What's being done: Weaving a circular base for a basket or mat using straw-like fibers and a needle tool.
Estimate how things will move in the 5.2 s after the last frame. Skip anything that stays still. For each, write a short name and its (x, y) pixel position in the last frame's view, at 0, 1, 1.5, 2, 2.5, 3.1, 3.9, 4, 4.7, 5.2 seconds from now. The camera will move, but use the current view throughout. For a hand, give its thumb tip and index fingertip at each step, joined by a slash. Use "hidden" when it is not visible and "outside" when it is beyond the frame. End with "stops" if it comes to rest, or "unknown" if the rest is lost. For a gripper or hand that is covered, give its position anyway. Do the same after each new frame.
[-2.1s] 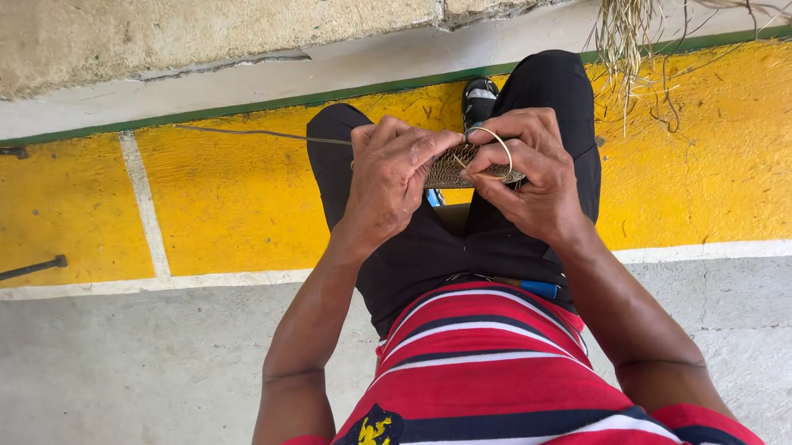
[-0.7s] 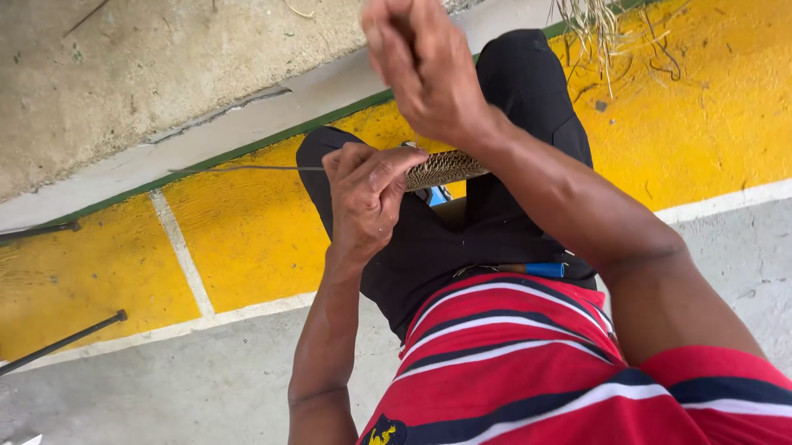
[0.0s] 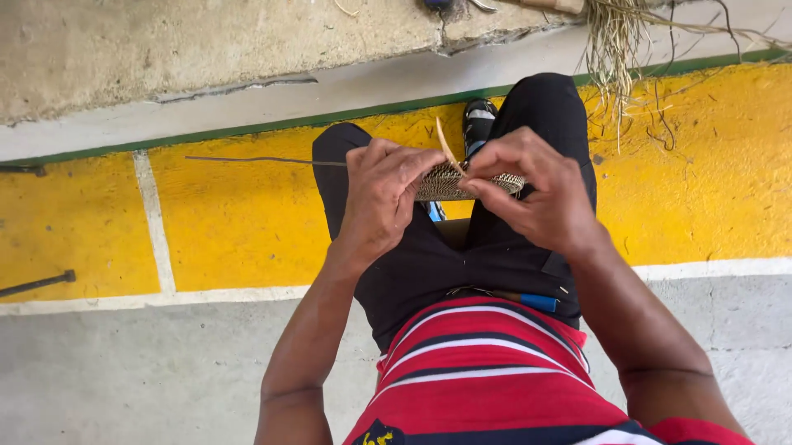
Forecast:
round woven basket base: (439, 183) (426, 184) (438, 181) (442, 180) (437, 181) (437, 170) stops
pale straw weaving strand: (447, 146) (479, 163) (455, 187) (438, 139) (446, 118) (457, 92) (470, 127) (488, 120) (531, 101) (507, 109)
left hand: (423, 175)/(443, 154) (432, 173)/(451, 150) (433, 178)/(451, 162) (431, 178)/(445, 166) (423, 169)/(433, 151) (436, 153)/(454, 132) (444, 145)/(459, 125) (441, 142)/(462, 120) (439, 134)/(463, 115) (441, 135)/(463, 117)
right hand: (470, 199)/(470, 183) (456, 177)/(461, 167) (455, 155)/(448, 144) (423, 60)/(424, 72) (481, 128)/(476, 131) (461, 132)/(459, 116) (490, 87)/(488, 120) (516, 103)/(505, 108) (533, 109)/(513, 104) (474, 147)/(484, 140)

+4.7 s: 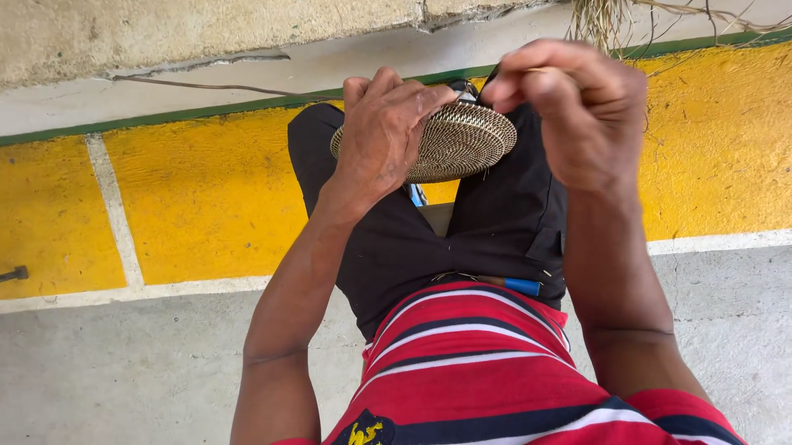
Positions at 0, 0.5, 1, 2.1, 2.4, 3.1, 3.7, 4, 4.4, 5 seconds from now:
round woven basket base: (427, 142) (425, 143) (424, 144) (438, 144) (432, 141) (424, 141) (425, 143) (420, 144) (418, 153) (435, 156)
pale straw weaving strand: (526, 72) (498, 83) (493, 97) (439, 86) (469, 80) (492, 64) (473, 78) (470, 86) (455, 124) (434, 94)
left hand: (429, 112)/(454, 90) (431, 112)/(453, 92) (436, 120)/(456, 97) (430, 133)/(451, 115) (426, 125)/(446, 111) (407, 102)/(427, 81) (412, 110)/(438, 85) (416, 114)/(441, 89) (418, 140)/(440, 115) (413, 159)/(440, 140)
right hand: (529, 80)/(508, 75) (464, 124)/(475, 116) (458, 127)/(469, 126) (454, 62)/(450, 54) (438, 85)/(446, 85) (493, 55)/(484, 55) (452, 118)/(466, 106) (445, 118)/(456, 110) (448, 137)/(452, 125) (439, 79)/(434, 74)

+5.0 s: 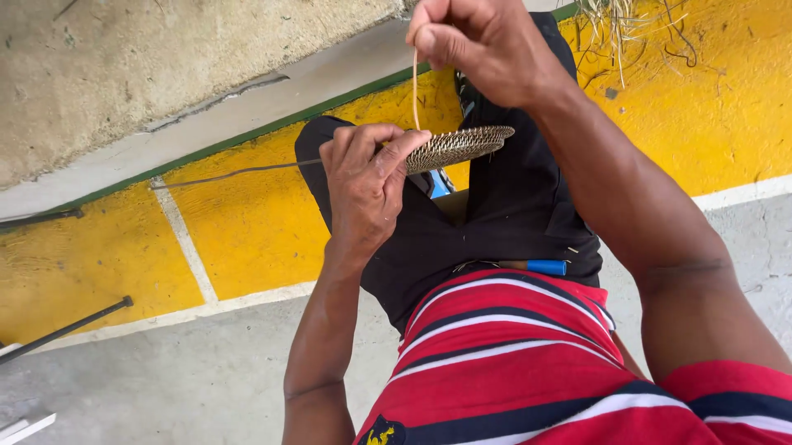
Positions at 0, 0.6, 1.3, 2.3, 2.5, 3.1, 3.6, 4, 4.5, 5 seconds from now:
round woven basket base: (427, 152) (415, 154) (416, 157) (414, 159) (414, 162) (424, 161) (428, 164) (426, 180) (414, 191) (412, 199)
pale straw weaving strand: (416, 89) (406, 106) (435, 140) (439, 136) (445, 144) (408, 111) (406, 140) (416, 177) (433, 154) (442, 157)
left hand: (407, 159)/(427, 136) (406, 146)/(409, 132) (408, 147)/(419, 121) (410, 151)/(422, 121) (415, 159)/(427, 131) (413, 168)/(421, 144) (411, 181)/(418, 152) (378, 227)/(374, 210) (396, 218)/(391, 208) (393, 231)/(389, 215)
right hand: (417, 73)/(413, 68) (379, 69)/(420, 73) (442, 164)/(441, 149) (434, 148)/(432, 141) (440, 159)/(438, 147) (413, 88)/(404, 80) (384, 104)/(412, 98) (508, 181)/(499, 157) (494, 195)/(487, 178) (475, 216)/(460, 203)

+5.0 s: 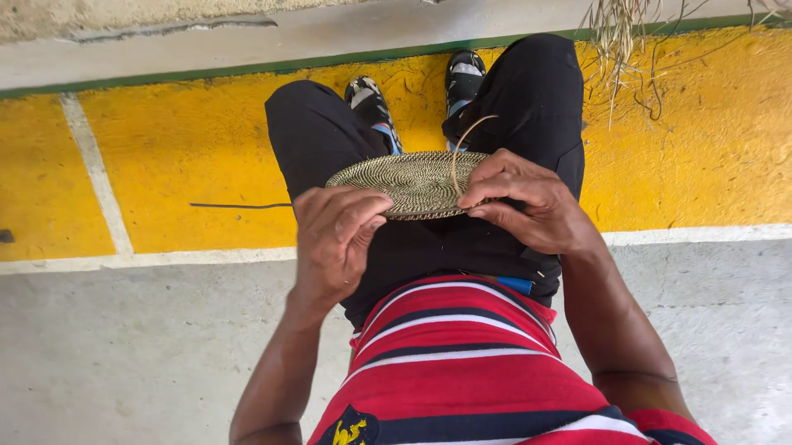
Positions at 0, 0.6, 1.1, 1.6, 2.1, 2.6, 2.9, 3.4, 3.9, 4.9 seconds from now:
round woven basket base: (415, 185) (427, 181) (431, 171) (436, 171) (431, 160) (429, 157) (424, 159) (426, 148) stops
pale straw weaving strand: (458, 147) (475, 158) (465, 106) (457, 120) (460, 89) (465, 87) (487, 84) (475, 148) (486, 127) (502, 109)
left hand: (388, 217)/(388, 200) (393, 206)/(392, 187) (423, 188)/(417, 169) (420, 188)/(417, 175) (435, 154)/(403, 138) (440, 144)/(450, 130) (443, 147)/(445, 137) (430, 119)/(463, 104) (438, 109)/(469, 91) (436, 122)/(467, 102)
right hand: (473, 216)/(465, 201) (481, 229)/(459, 211) (469, 185)/(478, 153) (473, 188)/(472, 176) (467, 158)/(470, 148) (484, 106)/(475, 104) (477, 97)/(470, 115) (486, 174)/(488, 154) (489, 156)/(492, 138) (473, 129)/(493, 123)

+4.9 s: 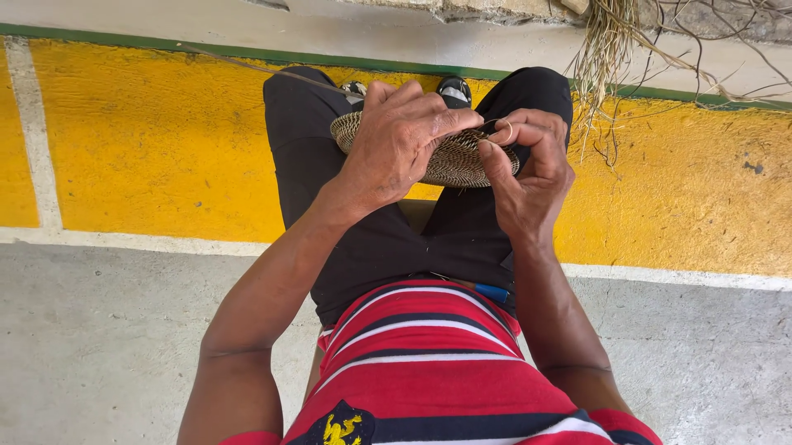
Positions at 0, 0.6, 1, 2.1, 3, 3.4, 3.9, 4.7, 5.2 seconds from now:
pale straw weaving strand: (507, 129) (476, 161) (470, 103) (484, 129) (475, 152) (470, 119) (470, 117) (475, 131) (479, 140)
left hand: (446, 130)/(479, 115) (445, 152)/(487, 143) (450, 141)/(474, 123) (450, 134)/(477, 124) (452, 147)/(485, 137) (464, 136)/(465, 126) (458, 133)/(465, 126) (445, 136)/(478, 119) (447, 143)/(479, 130)
right hand: (478, 142)/(497, 140) (484, 131)/(479, 125) (486, 85)/(474, 86) (481, 166)/(497, 150) (484, 130)/(473, 112) (486, 97)/(481, 90) (466, 80)/(502, 98) (478, 146)/(491, 135) (479, 129)/(482, 105)

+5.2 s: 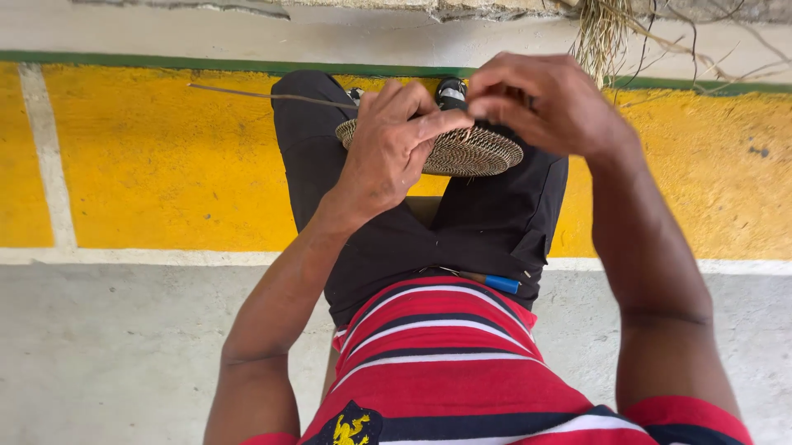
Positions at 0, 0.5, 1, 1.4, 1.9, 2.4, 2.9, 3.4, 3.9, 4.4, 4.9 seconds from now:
round woven basket base: (433, 146) (438, 148) (440, 144) (433, 146) (432, 148) (429, 149) (442, 151) (448, 154) (440, 156) (438, 160) (433, 161)
pale straw weaving strand: (469, 131) (458, 106) hidden hidden hidden hidden hidden (443, 129) hidden hidden hidden
left hand: (439, 137)/(468, 120) (440, 130)/(451, 115) (446, 125)/(447, 121) (438, 133)/(463, 118) (440, 135)/(466, 112) (444, 139)/(469, 117) (442, 144)/(468, 133) (440, 143)/(439, 127) (446, 146)/(440, 139) (431, 153)/(457, 127) (408, 153)/(445, 133)
right hand: (469, 120)/(470, 97) (466, 83)/(462, 72) (445, 91)/(483, 96) (475, 114)/(487, 118) (467, 135)/(477, 121) (459, 140)/(468, 120) (465, 127)/(454, 114) (453, 120)/(443, 115) (447, 139)/(465, 137) (456, 157)/(449, 139) (451, 151)/(446, 133)

